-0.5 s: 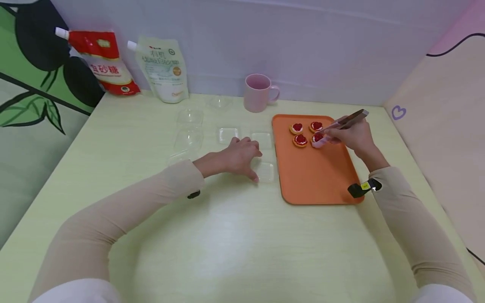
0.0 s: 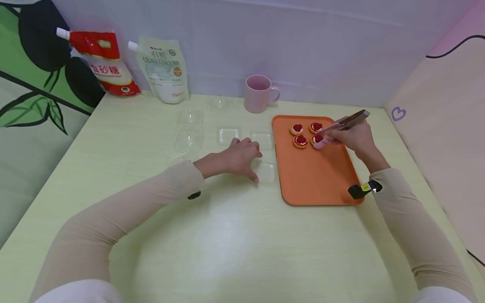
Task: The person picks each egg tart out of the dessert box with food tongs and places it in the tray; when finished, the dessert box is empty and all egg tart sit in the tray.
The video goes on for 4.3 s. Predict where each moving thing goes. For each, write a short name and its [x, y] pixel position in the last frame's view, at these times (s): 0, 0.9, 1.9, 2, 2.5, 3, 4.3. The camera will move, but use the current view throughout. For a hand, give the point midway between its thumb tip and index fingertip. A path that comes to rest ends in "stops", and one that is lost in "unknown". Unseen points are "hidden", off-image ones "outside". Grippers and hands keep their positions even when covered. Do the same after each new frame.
pink-tipped metal food tongs: [342, 126] [355, 127] [346, 106] [347, 106] [359, 122] [367, 150] [366, 153]
right hand: [323, 128] [333, 125] [353, 104] [349, 105] [349, 121] [355, 148] [365, 143]

